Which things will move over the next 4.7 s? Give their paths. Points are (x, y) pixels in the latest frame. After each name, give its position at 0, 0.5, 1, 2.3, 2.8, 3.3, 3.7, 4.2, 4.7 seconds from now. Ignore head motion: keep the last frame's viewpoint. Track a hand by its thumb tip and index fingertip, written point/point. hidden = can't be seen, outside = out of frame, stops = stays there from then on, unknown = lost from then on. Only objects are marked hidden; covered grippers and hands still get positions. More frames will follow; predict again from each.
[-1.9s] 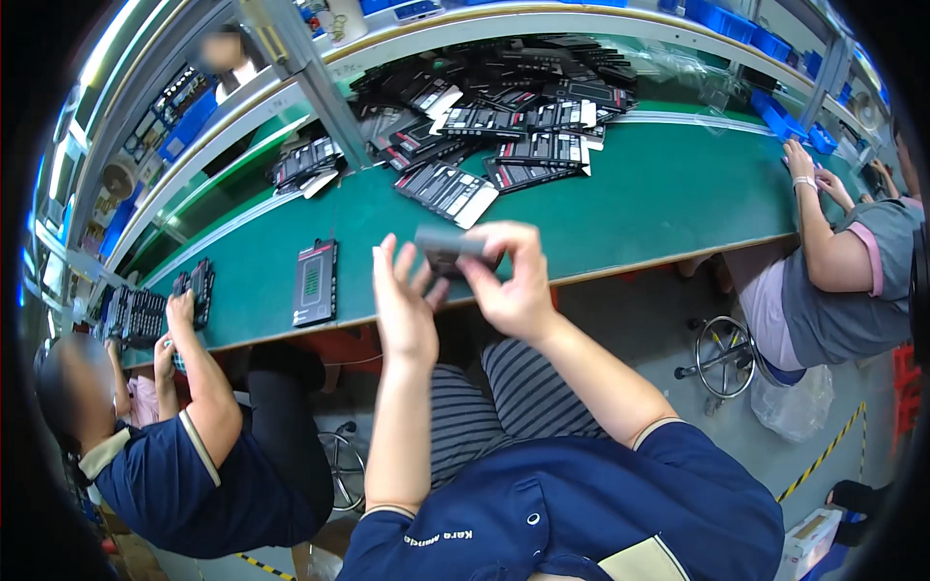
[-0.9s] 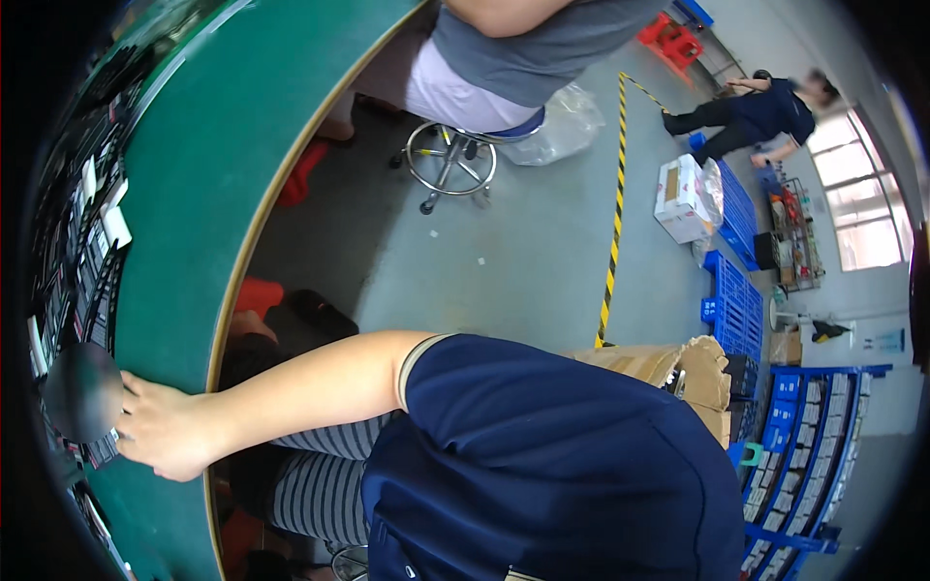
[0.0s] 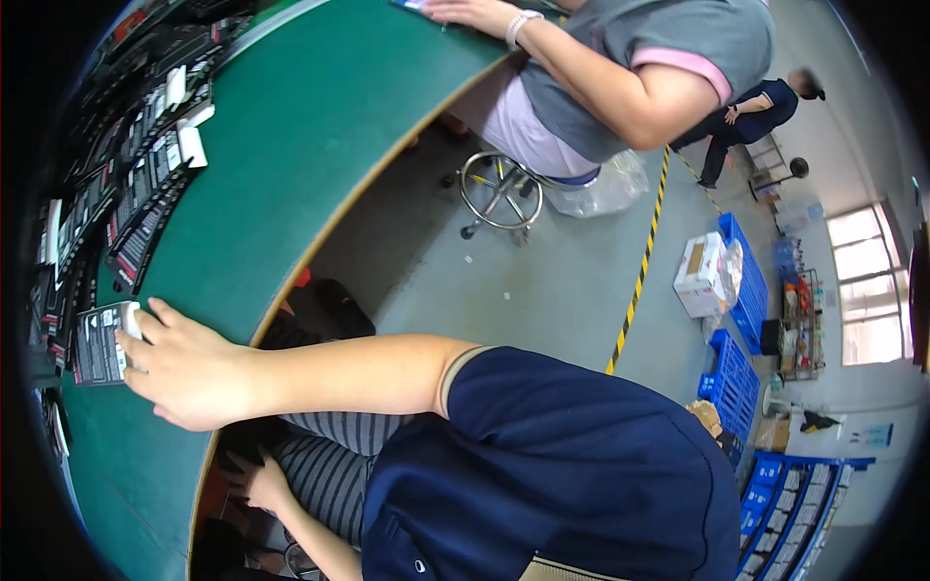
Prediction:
black retail box: (109, 344) (100, 358) (161, 406) hidden hidden hidden (151, 515) hidden hidden
black retail box: (154, 174) (154, 174) (154, 174) (154, 174) (154, 174) (154, 174) (154, 174) (156, 198) (182, 205)
black retail box: (148, 235) (148, 235) (148, 235) (148, 235) (148, 235) (148, 235) (148, 235) (148, 235) (131, 250)
pink and blue item in clear tray: hidden hidden (313, 42) (313, 42) (313, 42) (313, 42) (313, 42) (313, 42) (348, 24)
left hand: (263, 447)/(227, 451) (349, 461)/(330, 444) (220, 399)/(158, 363) (107, 449)/(104, 469) (107, 444)/(102, 459) (118, 442)/(119, 474) (149, 485)/(114, 464) (169, 434)/(125, 426) (223, 226)/(185, 178)
right hand: (162, 413)/(134, 371) (189, 414)/(172, 389) (319, 83)/(325, 64) (111, 413)/(96, 416) (145, 416)/(105, 358) (172, 419)/(124, 372) (221, 464)/(214, 442) (205, 203)/(206, 186) (348, 38)/(358, 12)

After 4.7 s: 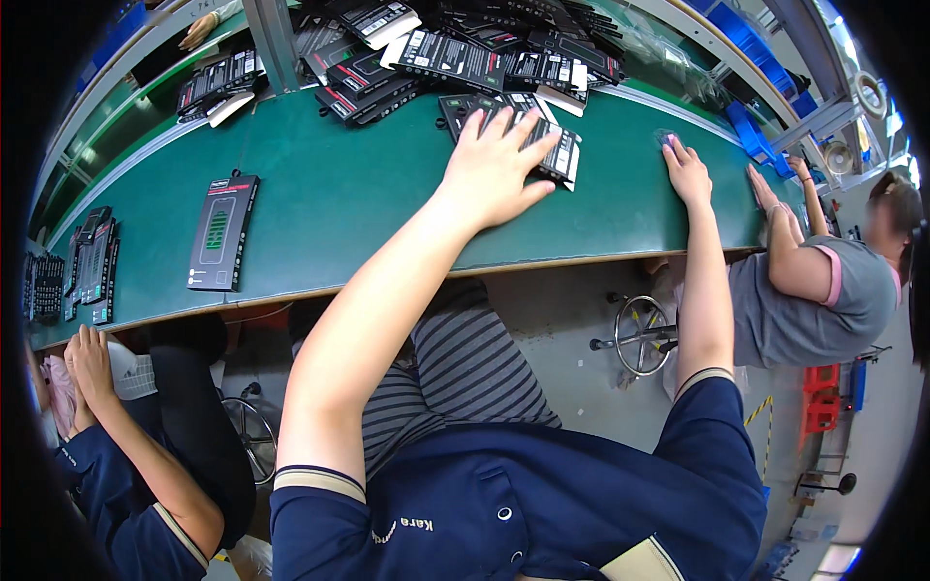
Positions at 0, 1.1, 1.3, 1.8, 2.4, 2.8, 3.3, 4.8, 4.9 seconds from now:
black retail box: (535, 145) (513, 154) (489, 195) (490, 193) (476, 222) (242, 233) stops
black retail box: (474, 119) (399, 173) (399, 173) (399, 173) (399, 173) (445, 179) (438, 233) (448, 202) (439, 193)
left hand: (545, 187)/(554, 136) (536, 222)/(502, 124) (487, 160)/(441, 147) (487, 160)/(464, 150) (407, 187)/(400, 153) (236, 247)/(213, 213) (475, 268)/(471, 207) (440, 161)/(396, 156) (420, 149)/(391, 152)
right hand: (660, 152)/(674, 140) (586, 169)/(562, 121) (527, 170)/(510, 146) (506, 191)/(550, 157) (481, 237)/(531, 223) (456, 241)/(468, 197) (630, 163)/(662, 147) (480, 173)/(464, 150) (479, 172)/(468, 154)

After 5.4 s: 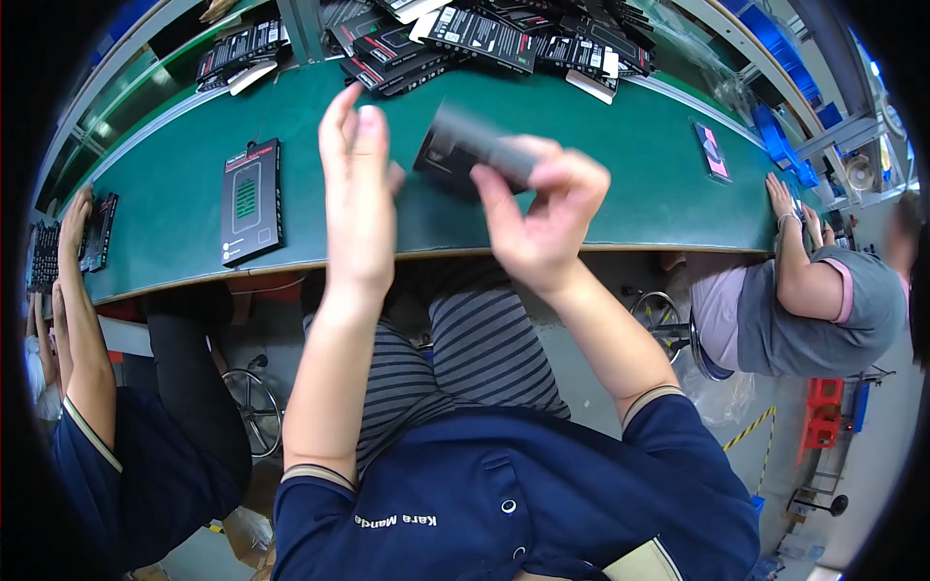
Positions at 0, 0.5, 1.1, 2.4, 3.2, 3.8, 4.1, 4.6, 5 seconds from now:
black retail box: (471, 154) (249, 176) (247, 195) (247, 195) (247, 195) hidden hidden hidden hidden
black retail box: (477, 38) (483, 43) (417, 191) (456, 172) (229, 189) hidden hidden hidden hidden
pink and blue item in clear tray: (712, 151) (712, 151) (682, 141) hidden hidden hidden hidden hidden hidden
left hand: (404, 132)/(366, 111) (283, 184)/(272, 158) (445, 207)/(425, 191) (424, 112)/(397, 97) (253, 209)/(232, 183) (171, 227)/(153, 211) (223, 411)/(201, 399) (334, 554)/(340, 570) (340, 536)/(341, 544)
right hand: (459, 189)/(501, 170) (491, 115)/(505, 93) (663, 157)/(679, 156) (499, 123)/(508, 102) (422, 220)/(437, 214) (430, 219)/(433, 203) (433, 215)/(430, 195) (433, 202)/(429, 174) unknown

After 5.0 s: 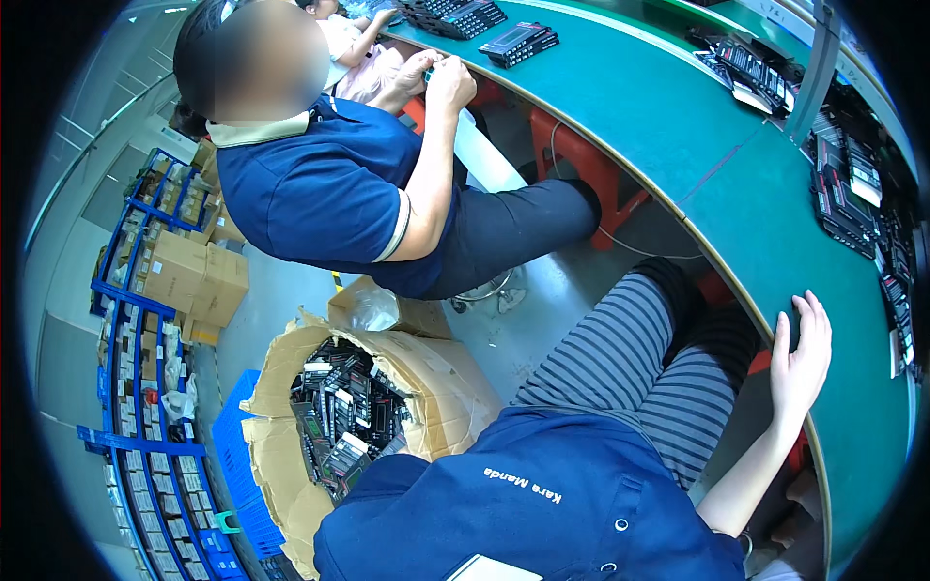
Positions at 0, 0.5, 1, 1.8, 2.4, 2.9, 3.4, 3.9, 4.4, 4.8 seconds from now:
left hand: (415, 387)/(404, 390) (419, 388)/(410, 384) (415, 395)/(413, 384) (435, 455)/(435, 451) (441, 445)/(438, 441) (450, 441)/(445, 435) (411, 412)/(387, 399) (386, 424)/(339, 395) (363, 423)/(336, 400) (337, 412)/(314, 401)

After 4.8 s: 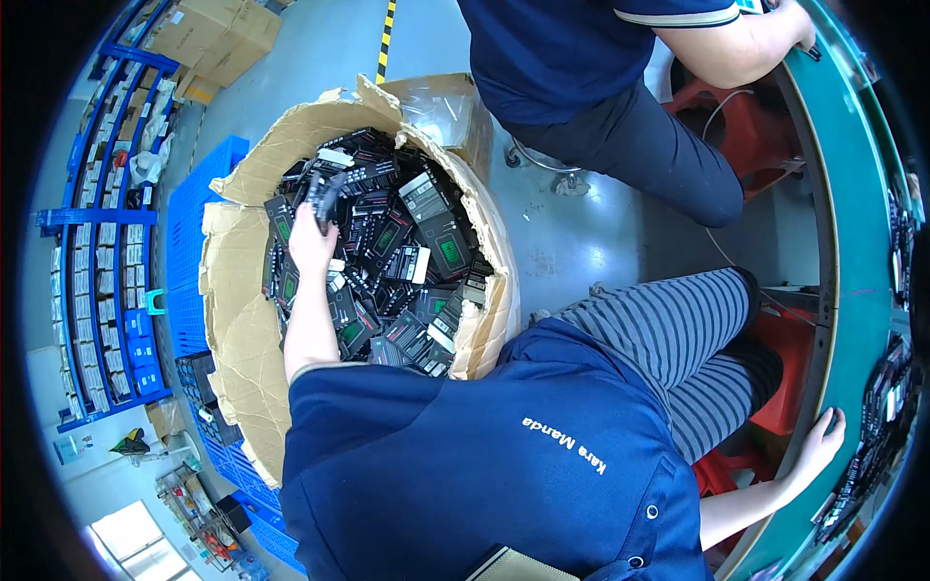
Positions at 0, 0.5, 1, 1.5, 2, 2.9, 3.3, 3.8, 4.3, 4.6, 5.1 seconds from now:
bunch of black retail boxes: (323, 199) (347, 209) (333, 212) (339, 190) (343, 190) (341, 203) (256, 149) (861, 395) (866, 417) stops
black retail box: hidden hidden hidden hidden hidden hidden hidden hidden (859, 430) (852, 426) (814, 452)
pink and blue item in clear tray: hidden hidden hidden hidden hidden hidden hidden (774, 580) (781, 551) (785, 522) (794, 505)
left hand: (330, 223)/(307, 201) (340, 196)/(348, 187) (347, 189)/(334, 213) (365, 164)/(332, 216) (369, 168)/(326, 216) (347, 184)/(326, 218) (330, 139)/(305, 128) (852, 410)/(876, 444) (829, 431)/(841, 437) (818, 442)/(832, 435) (787, 454)/(820, 448)
right hand: (832, 412)/(840, 410) (829, 410)/(838, 407) (828, 412)/(837, 409) (826, 412)/(835, 409) (825, 421)/(834, 419) (823, 407)/(832, 408) (808, 411)/(827, 409) (771, 530)/(772, 529) (769, 541)/(772, 550) (771, 509)/(769, 524) (770, 500)/(783, 506)

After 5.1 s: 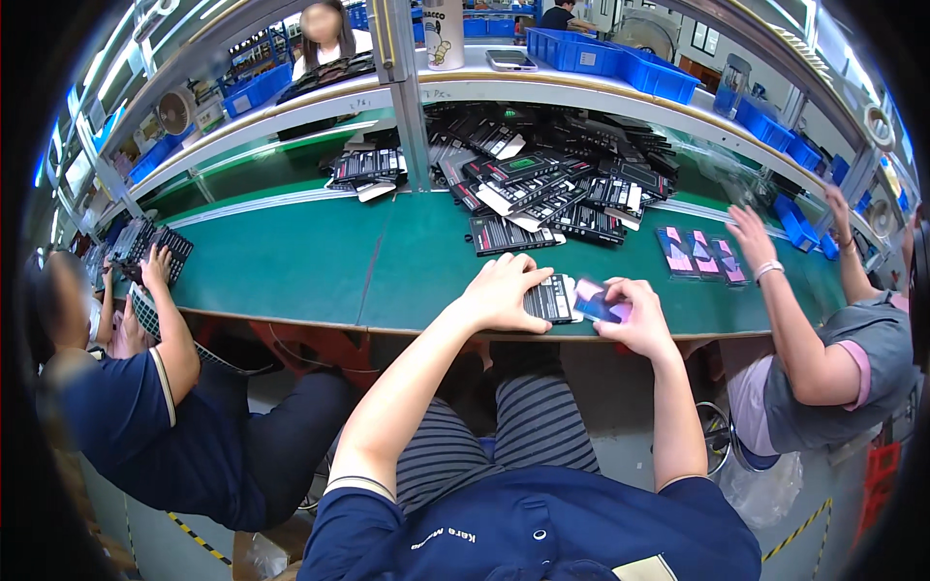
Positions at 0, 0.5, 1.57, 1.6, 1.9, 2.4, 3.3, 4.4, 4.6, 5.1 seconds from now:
black retail box: (535, 299) (548, 259) (534, 273) (533, 273) (542, 269) (552, 267) (379, 277) stops
black retail box: (513, 234) (513, 234) (513, 234) (513, 234) (513, 234) (513, 234) (529, 304) (524, 264) stops
left hand: (543, 331)/(547, 273) (575, 287)/(529, 235) (539, 259)/(512, 257) (540, 262)/(511, 260) (561, 270)/(547, 256) (546, 260)/(538, 246) (530, 342)/(532, 295) (548, 277)/(499, 239) (519, 254)/(493, 243) (519, 256)/(503, 246)
right hand: (604, 326)/(614, 300) (581, 255)/(570, 229) (565, 260)/(569, 255) (568, 257)/(568, 252) (582, 252)/(578, 250) (544, 283)/(568, 258) (641, 256)/(651, 247) (548, 250)/(530, 236) (541, 261)/(535, 246) (549, 258)/(560, 250)

